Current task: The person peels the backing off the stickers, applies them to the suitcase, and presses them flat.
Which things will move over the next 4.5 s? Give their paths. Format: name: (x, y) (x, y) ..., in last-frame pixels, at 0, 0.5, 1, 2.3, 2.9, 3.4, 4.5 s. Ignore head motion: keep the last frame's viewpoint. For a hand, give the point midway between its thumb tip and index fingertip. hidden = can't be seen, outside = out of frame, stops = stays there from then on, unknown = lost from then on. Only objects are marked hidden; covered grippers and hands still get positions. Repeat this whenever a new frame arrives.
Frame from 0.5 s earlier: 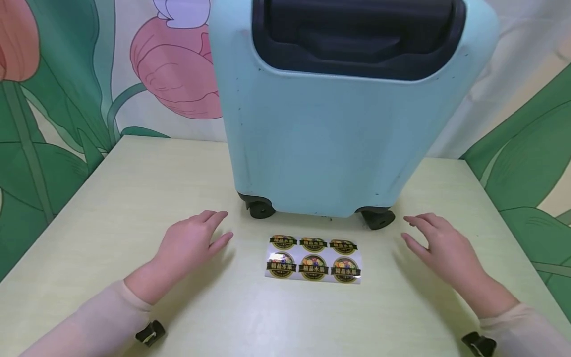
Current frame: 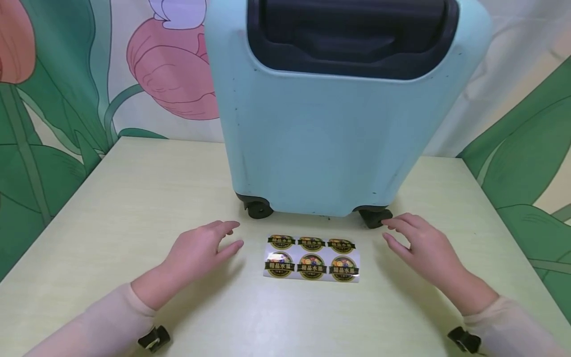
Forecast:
left hand: (243, 231) (254, 240) (261, 245) (264, 249) (266, 255) (268, 261) (277, 262)
right hand: (377, 226) (363, 229) (352, 233) (327, 246) (319, 255) (311, 261) (295, 264)

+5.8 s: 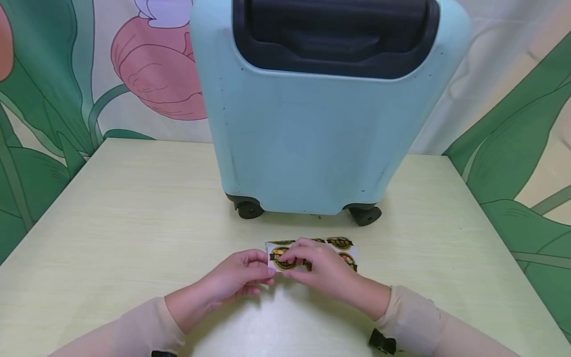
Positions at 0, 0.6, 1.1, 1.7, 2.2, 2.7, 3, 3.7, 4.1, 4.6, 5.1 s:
white sticker backing sheet: (311, 255) (311, 253) (311, 253) (310, 251) (306, 247) stops
round black and gold sticker: (284, 258) (285, 256) (286, 256) (288, 253) (285, 249) (285, 249) (285, 248) (284, 245) stops
right hand: (282, 261) (281, 260) (280, 259) (281, 257) (281, 255) (281, 254) (282, 254) (285, 252) (287, 248) (289, 245) (290, 243)

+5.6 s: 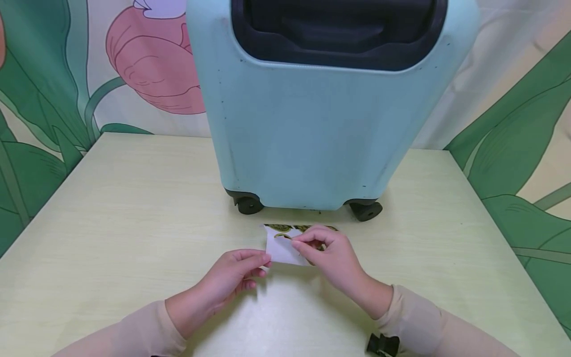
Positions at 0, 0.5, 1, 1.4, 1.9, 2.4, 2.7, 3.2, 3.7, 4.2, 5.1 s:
white sticker backing sheet: (306, 245) (304, 245) (303, 245) (303, 254) (307, 259) (309, 263) stops
round black and gold sticker: (285, 237) (286, 238) (288, 238) (290, 242) stops
left hand: (273, 252) (272, 252) (271, 253) (269, 255) (268, 266) (267, 273) (266, 267) (270, 244) (280, 240) (283, 241) (284, 245)

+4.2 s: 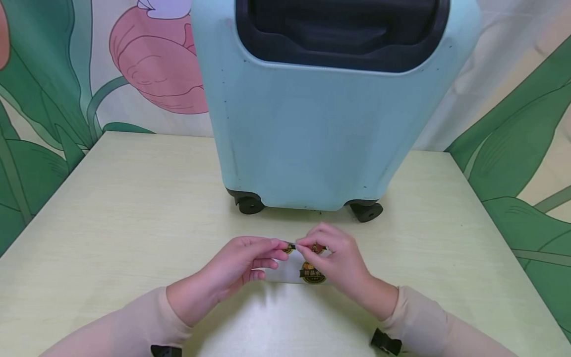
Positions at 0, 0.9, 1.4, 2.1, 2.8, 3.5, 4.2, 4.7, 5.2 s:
round black and gold sticker: (293, 246) (293, 242) (295, 239) (293, 225) (294, 224) (293, 216) (301, 202) (300, 190) (296, 182)
left hand: (284, 241) (285, 245) (283, 242) (280, 229) (280, 226) (278, 216) (263, 198) (235, 158) (213, 112)
right hand: (296, 242) (292, 248) (293, 248) (311, 222) (310, 223) (309, 218) (316, 207) (317, 196) (314, 187)

